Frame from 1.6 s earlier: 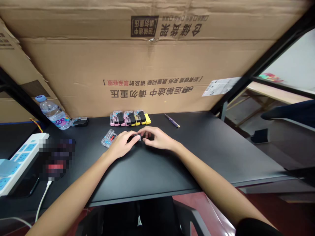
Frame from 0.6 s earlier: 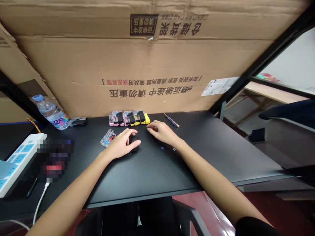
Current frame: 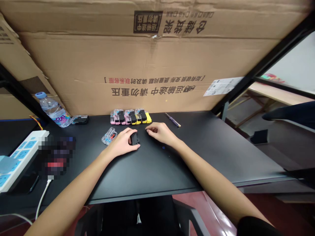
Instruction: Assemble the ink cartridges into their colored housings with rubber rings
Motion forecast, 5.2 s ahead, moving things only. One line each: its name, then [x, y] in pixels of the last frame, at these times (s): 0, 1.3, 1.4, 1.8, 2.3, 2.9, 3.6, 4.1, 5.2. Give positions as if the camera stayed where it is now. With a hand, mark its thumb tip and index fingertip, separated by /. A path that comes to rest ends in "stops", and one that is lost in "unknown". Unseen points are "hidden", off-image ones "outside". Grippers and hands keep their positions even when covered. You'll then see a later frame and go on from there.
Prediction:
black cartridge housing: [134, 138] [135, 138] [134, 138] [138, 136] [138, 138] [138, 141] [144, 131] [144, 132] [141, 131]
clear ink cartridge with red and blue parts: [109, 136] [109, 136] [109, 136] [111, 137] [125, 142] [128, 139] [132, 131] [131, 128] [129, 128]
left hand: [139, 145]/[139, 132] [139, 146]/[140, 131] [138, 143]/[136, 131] [110, 127]/[104, 131] [128, 142]/[124, 136] [131, 139]/[125, 139] [134, 134]/[130, 132] [134, 130]/[133, 129] [133, 130]/[132, 128]
right hand: [146, 131]/[143, 131] [137, 138]/[138, 134] [138, 137]/[139, 134] [146, 135]/[140, 131] [144, 138]/[136, 134] [140, 146]/[138, 137] [140, 134]/[139, 129] [139, 131]/[138, 130] [139, 131]/[138, 129]

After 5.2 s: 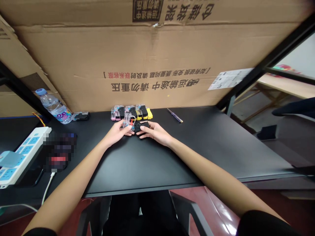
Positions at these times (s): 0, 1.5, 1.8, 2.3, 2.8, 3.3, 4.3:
left hand: [133, 126]/[132, 124] [137, 131]/[136, 128] [137, 132]/[136, 128] [138, 131]/[137, 127] stops

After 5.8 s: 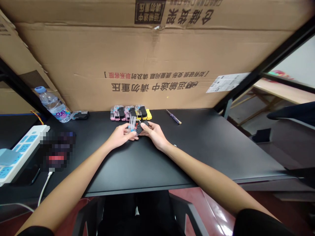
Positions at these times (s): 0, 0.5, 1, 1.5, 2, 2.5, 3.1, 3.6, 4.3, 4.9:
left hand: [138, 133]/[136, 130] [138, 133]/[135, 130] [134, 131]/[133, 128] [133, 131]/[133, 129] [133, 134]/[134, 132] [133, 133]/[135, 130] [134, 131]/[134, 127] [134, 130]/[134, 125] [134, 130]/[134, 126] [132, 130]/[133, 126]
right hand: [140, 124]/[139, 125] [140, 124]/[139, 123] [138, 131]/[138, 128] [140, 131]/[140, 129] [141, 134]/[140, 132] [144, 135]/[143, 132] [140, 127]/[140, 124] [139, 126]/[138, 126] [139, 127]/[138, 125] [138, 132]/[139, 125]

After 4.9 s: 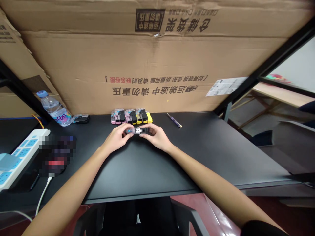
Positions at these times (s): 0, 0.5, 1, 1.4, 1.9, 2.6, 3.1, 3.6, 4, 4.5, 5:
black cartridge housing: [145, 131] [143, 131] [144, 129] [138, 131] [142, 124] [140, 121] [137, 125] [136, 124] [135, 107] stops
clear ink cartridge with red and blue parts: [133, 131] [134, 134] [135, 128] [131, 126] [133, 122] [132, 120] [130, 123] [127, 127] [128, 109] stops
left hand: [132, 133]/[134, 129] [130, 131]/[133, 128] [130, 128]/[128, 122] [134, 131]/[133, 123] [132, 127]/[130, 126] [132, 127]/[130, 126] [136, 133]/[132, 130] [137, 135]/[134, 131] [129, 133]/[132, 127] [132, 136]/[135, 124] [115, 125]/[110, 115]
right hand: [139, 135]/[140, 129] [146, 133]/[142, 134] [143, 132]/[144, 127] [145, 132]/[140, 129] [144, 125]/[151, 125] [143, 125]/[152, 126] [137, 131]/[143, 128] [135, 129]/[135, 118] [132, 112]/[134, 104] [147, 116]/[148, 110] [149, 126]/[151, 114]

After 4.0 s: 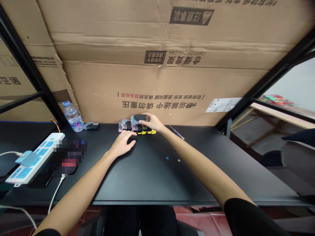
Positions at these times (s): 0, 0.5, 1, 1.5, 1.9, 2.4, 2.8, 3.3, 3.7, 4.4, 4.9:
left hand: [135, 142]/[138, 136] [137, 145]/[140, 134] [121, 133]/[118, 124] [122, 135]/[117, 126] [124, 136]/[116, 127] [123, 136]/[117, 128] [121, 135]/[118, 128] [125, 138]/[118, 129] stops
right hand: [138, 122]/[139, 115] [151, 127]/[152, 122] [153, 136]/[155, 126] [153, 136]/[155, 126] [154, 136]/[155, 130] [154, 137]/[153, 132] [154, 136]/[154, 131] [148, 139]/[154, 130] [147, 145]/[154, 130] [152, 138]/[158, 123] [152, 139]/[155, 126]

